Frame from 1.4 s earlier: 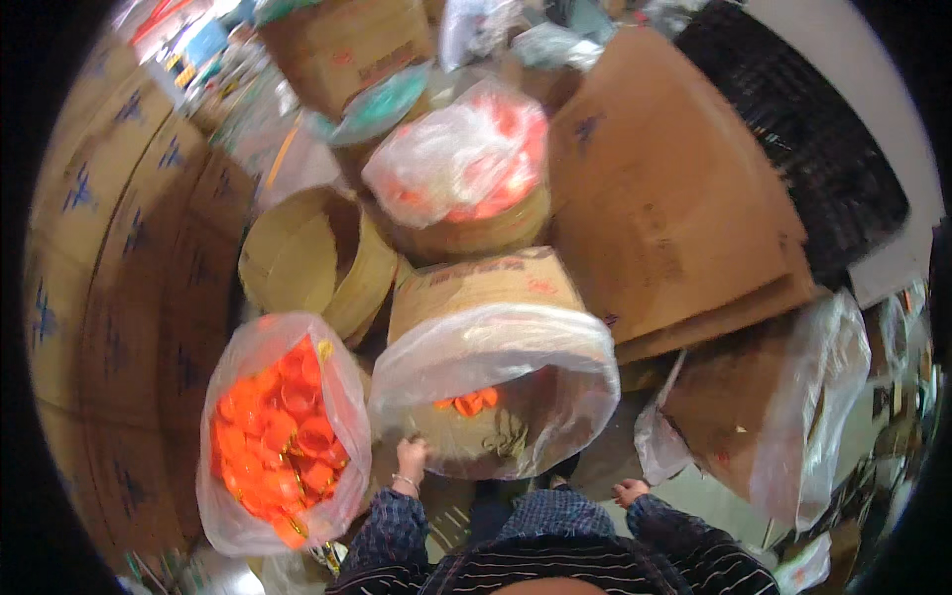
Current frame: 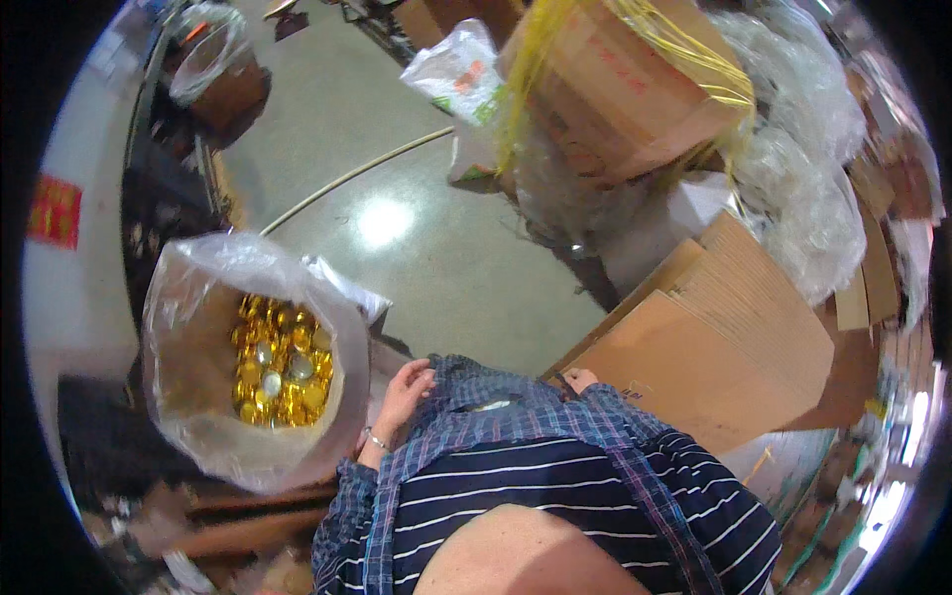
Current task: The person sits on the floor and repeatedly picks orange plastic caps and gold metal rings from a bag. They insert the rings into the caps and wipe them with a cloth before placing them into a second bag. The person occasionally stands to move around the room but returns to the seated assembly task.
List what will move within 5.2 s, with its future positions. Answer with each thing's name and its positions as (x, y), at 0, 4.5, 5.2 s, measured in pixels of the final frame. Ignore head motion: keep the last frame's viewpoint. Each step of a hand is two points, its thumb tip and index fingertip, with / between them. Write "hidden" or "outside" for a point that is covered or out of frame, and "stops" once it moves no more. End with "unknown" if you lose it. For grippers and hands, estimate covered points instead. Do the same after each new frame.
small dark knife: (564, 385) (271, 5) (258, 4)
right hand: (561, 376)/(563, 378) (267, 7)/(270, 11) (254, 9)/(256, 11)

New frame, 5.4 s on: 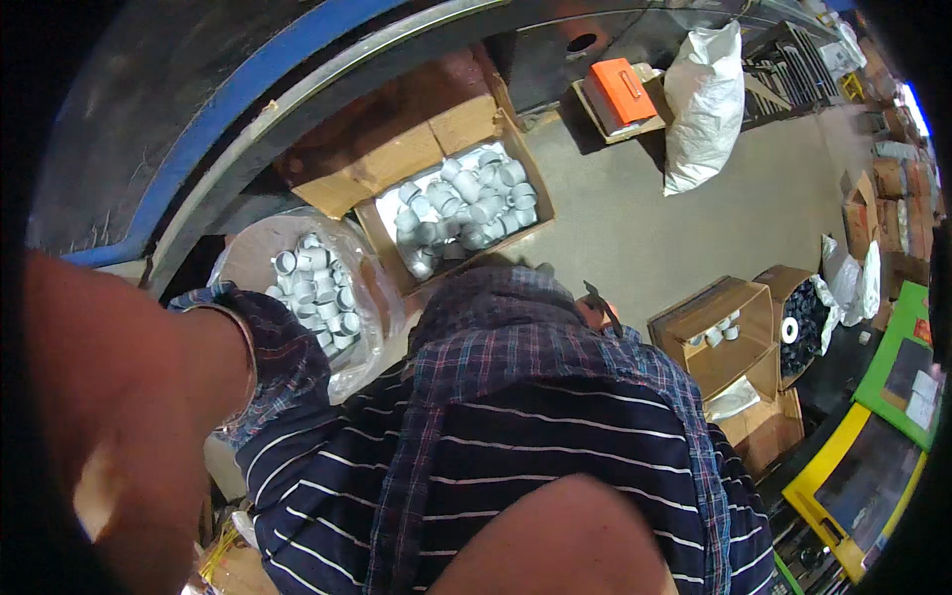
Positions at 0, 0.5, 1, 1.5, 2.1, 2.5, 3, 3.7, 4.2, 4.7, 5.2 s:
small dark knife: (599, 303) (610, 301) (599, 307) (587, 318) (574, 344) (586, 342) (601, 340) hidden hidden hidden hidden
right hand: (573, 304)/(577, 303) (593, 289)/(598, 296) (590, 311)/(596, 306) (581, 307)/(581, 314) (568, 346)/(568, 351) (582, 344)/(581, 349) (609, 350)/(607, 355) (559, 369)/(555, 369) (543, 347)/(539, 345) (535, 340)/(531, 337) (566, 445)/(563, 442)

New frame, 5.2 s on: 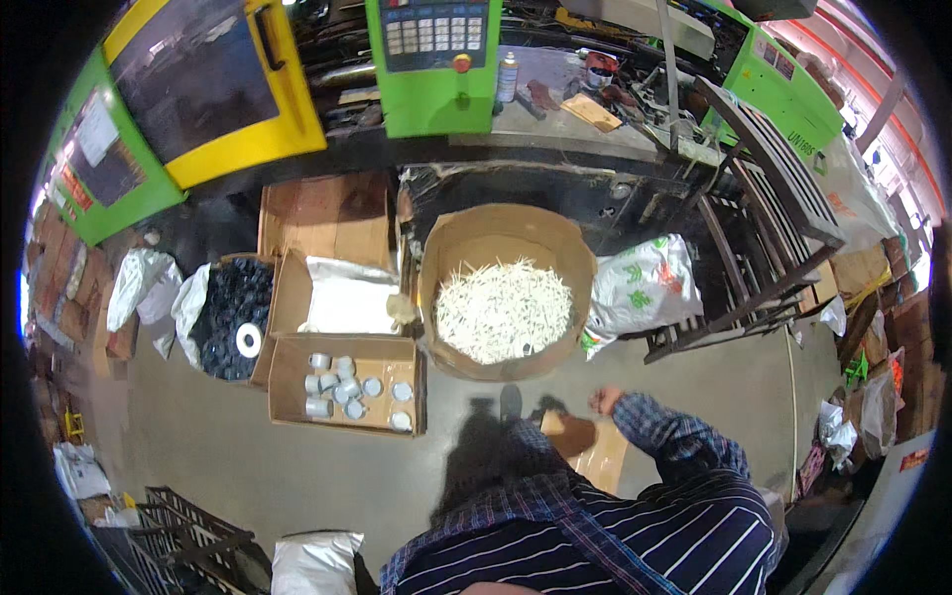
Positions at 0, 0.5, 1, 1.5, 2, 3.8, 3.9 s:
folded brown cardboard piece: (591, 112) (591, 112) (588, 117) (603, 98) (594, 154) outside outside
left hand: (413, 501)/(415, 500) (431, 453)/(432, 455) (438, 454)/(439, 456) (448, 369)/(448, 367) (563, 202)/(575, 208) outside outside
right hand: (590, 395)/(593, 400) (617, 155)/(621, 165) (606, 131)/(623, 140) (628, 149)/(631, 144) (605, 258)/(612, 242) outside outside

